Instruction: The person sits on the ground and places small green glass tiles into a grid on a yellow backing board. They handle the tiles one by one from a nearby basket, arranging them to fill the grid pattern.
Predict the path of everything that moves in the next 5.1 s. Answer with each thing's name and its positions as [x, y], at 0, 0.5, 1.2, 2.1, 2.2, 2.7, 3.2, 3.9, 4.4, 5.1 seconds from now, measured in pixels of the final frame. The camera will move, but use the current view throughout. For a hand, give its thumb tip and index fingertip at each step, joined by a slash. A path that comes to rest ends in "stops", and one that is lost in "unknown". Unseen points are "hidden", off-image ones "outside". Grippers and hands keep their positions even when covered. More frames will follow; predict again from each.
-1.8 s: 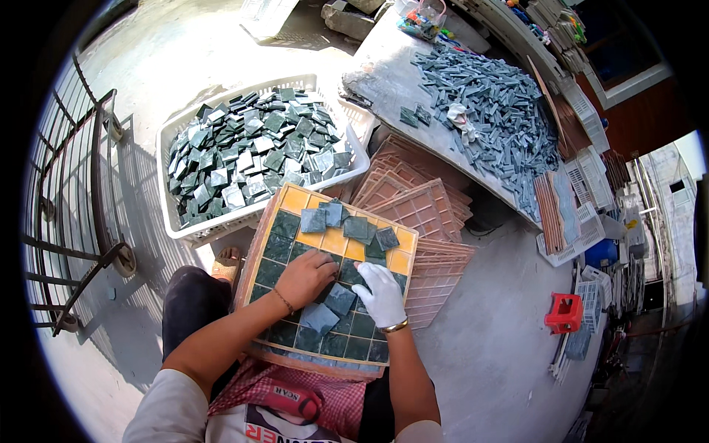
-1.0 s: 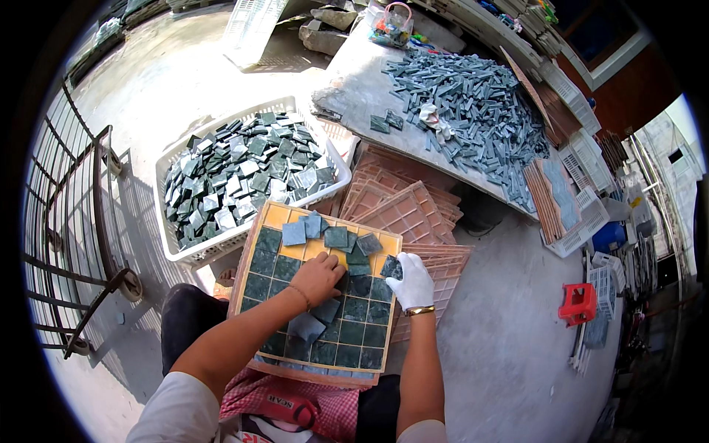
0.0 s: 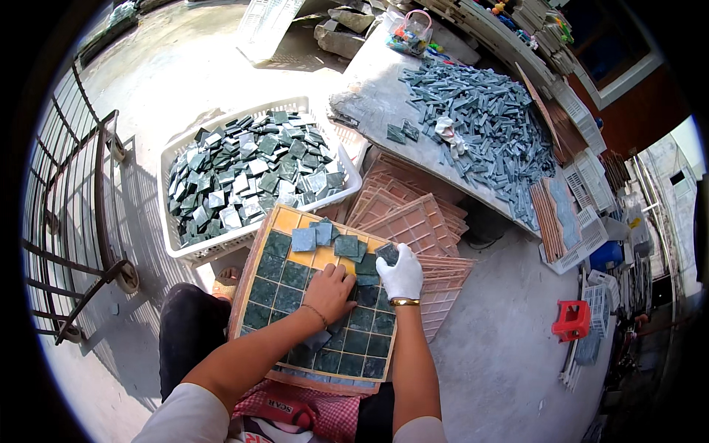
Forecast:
square green tile: [367, 265] [367, 264] [369, 275] [379, 272] [377, 271] [377, 277] [377, 277] hidden hidden hidden
square green tile: hidden hidden [394, 279] [396, 280] [396, 281] [397, 281] [403, 276] [336, 262] [337, 264] hidden
left hand: [353, 304]/[350, 283] [354, 306]/[350, 283] [364, 291]/[355, 278] [320, 314]/[324, 298] [303, 306]/[307, 291] [283, 267]/[285, 257] [282, 261]/[283, 253] [271, 249]/[274, 242] [265, 240]/[266, 233] [255, 232]/[256, 224]
right hand: [382, 257]/[399, 247] [365, 275]/[369, 243] [398, 264]/[402, 248] [383, 265]/[378, 258] [382, 263]/[380, 256] [403, 277]/[406, 264] [404, 278]/[408, 271] [336, 267]/[338, 247] [343, 268]/[339, 251] [316, 253]/[319, 227]

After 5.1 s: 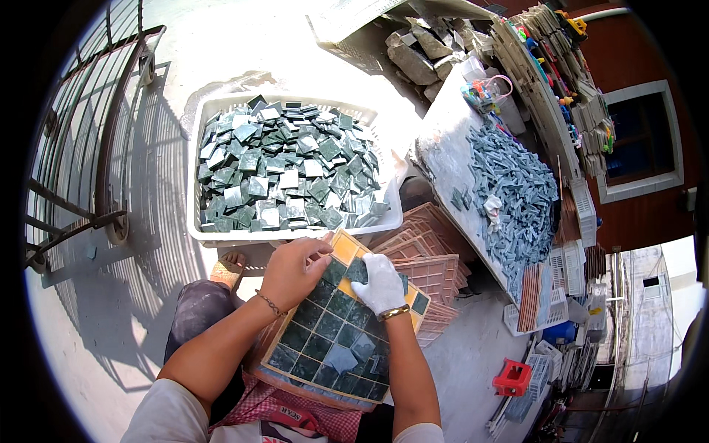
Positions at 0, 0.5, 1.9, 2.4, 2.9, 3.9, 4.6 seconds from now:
square green tile: [358, 270] [345, 250] stops
square green tile: hidden hidden [361, 290] [340, 251] [337, 255] [368, 259] [362, 260]
left hand: [327, 259]/[326, 249] [327, 292]/[328, 286] [362, 294]/[364, 282] [335, 253]/[343, 246] [327, 247]/[339, 238] [341, 264]/[344, 252] [347, 292]/[346, 290]
right hand: [356, 281]/[367, 258] [356, 258]/[358, 239] [357, 305]/[364, 279] [359, 287]/[373, 263] [367, 273]/[366, 262] [363, 275]/[377, 251] [358, 258]/[362, 252]

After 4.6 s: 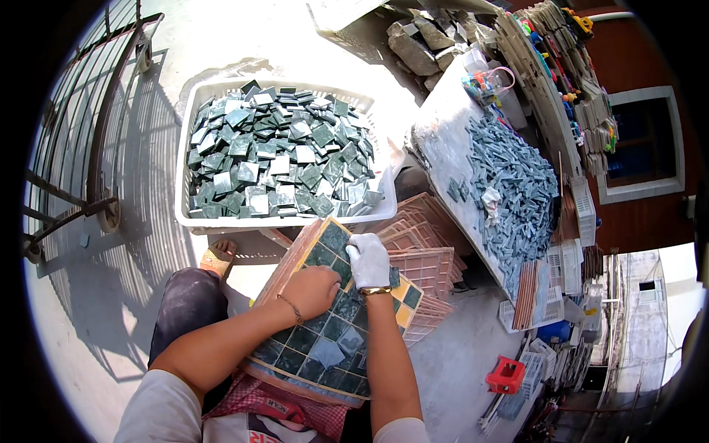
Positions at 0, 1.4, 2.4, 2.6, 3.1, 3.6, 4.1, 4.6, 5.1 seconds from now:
square green tile: [393, 277] hidden [389, 281] [388, 280] [376, 296] stops
square green tile with grey back: [350, 341] [350, 341] [350, 341] [350, 341] [350, 341] [349, 341] [358, 328] [381, 309] [390, 276]
square green tile: hidden hidden hidden hidden hidden hidden [356, 332] [351, 310] [341, 291]
left hand: [336, 284]/[335, 282] [331, 281]/[330, 269] [328, 278]/[327, 266] [328, 276]/[328, 266] [328, 278]/[327, 267] [327, 277]/[325, 266] [356, 315]/[359, 332] [346, 294]/[353, 308] [337, 277]/[344, 289]
right hand: [349, 248]/[354, 243] [366, 275]/[378, 257] [398, 282]/[407, 275] [377, 288]/[396, 281] [373, 307]/[381, 290] [340, 354]/[357, 329] [346, 339]/[371, 316] [389, 310]/[381, 300] [398, 273]/[399, 262]

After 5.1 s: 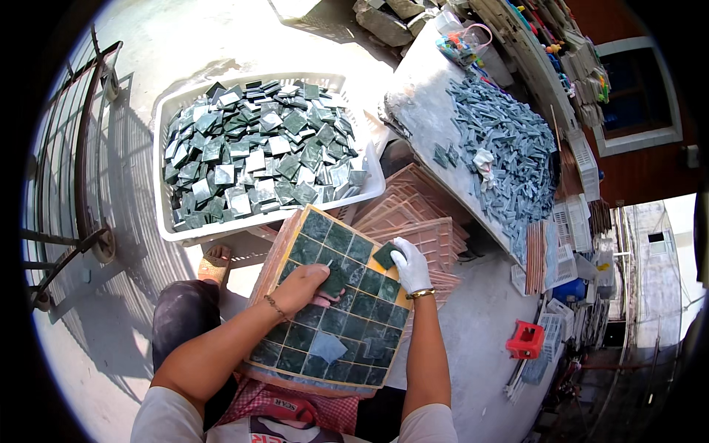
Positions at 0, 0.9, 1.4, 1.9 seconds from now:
left hand: [326, 266]/[337, 277] [333, 278]/[340, 279] [328, 272]/[333, 268] [319, 258]/[325, 254]
right hand: [393, 252]/[393, 240] [358, 289]/[373, 261] [396, 275]/[401, 258] [324, 359]/[344, 331]

